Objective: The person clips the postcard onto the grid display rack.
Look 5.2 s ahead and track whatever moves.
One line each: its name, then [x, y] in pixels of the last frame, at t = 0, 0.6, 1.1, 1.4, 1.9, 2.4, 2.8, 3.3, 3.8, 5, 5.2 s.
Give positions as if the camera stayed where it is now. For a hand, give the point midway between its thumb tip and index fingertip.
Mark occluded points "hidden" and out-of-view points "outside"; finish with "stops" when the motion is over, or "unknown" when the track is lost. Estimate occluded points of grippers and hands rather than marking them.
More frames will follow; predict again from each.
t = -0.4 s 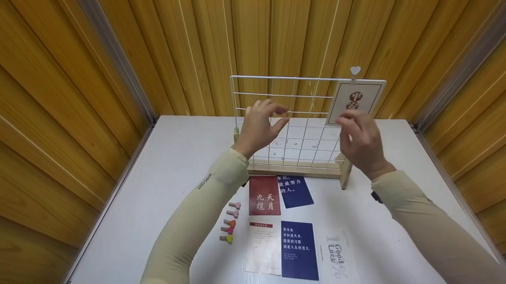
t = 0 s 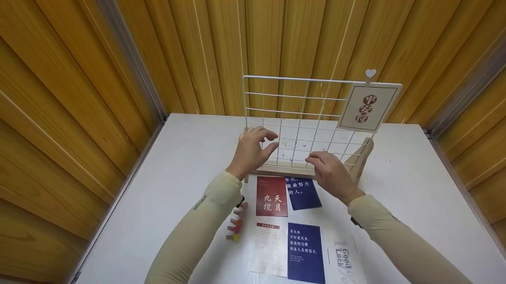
left hand: [283, 143] [266, 165] [260, 166] [259, 167] [255, 171] [251, 197] [252, 207] [251, 207] [250, 204] [253, 195] [254, 194]
right hand: [314, 164] [304, 188] [304, 190] [304, 194] [306, 198] [306, 198] [307, 195] [308, 189] [312, 184] [318, 177] [318, 177]

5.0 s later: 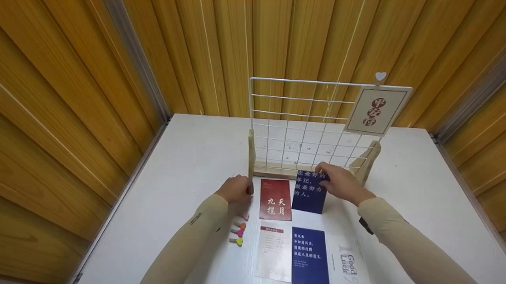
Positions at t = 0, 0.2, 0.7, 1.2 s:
navy postcard with large white characters: [309, 192] [309, 192] [310, 191] [317, 169]
left hand: [256, 198] [258, 197] [261, 189] [265, 182]
right hand: [323, 180] [323, 181] [324, 184] [329, 164]

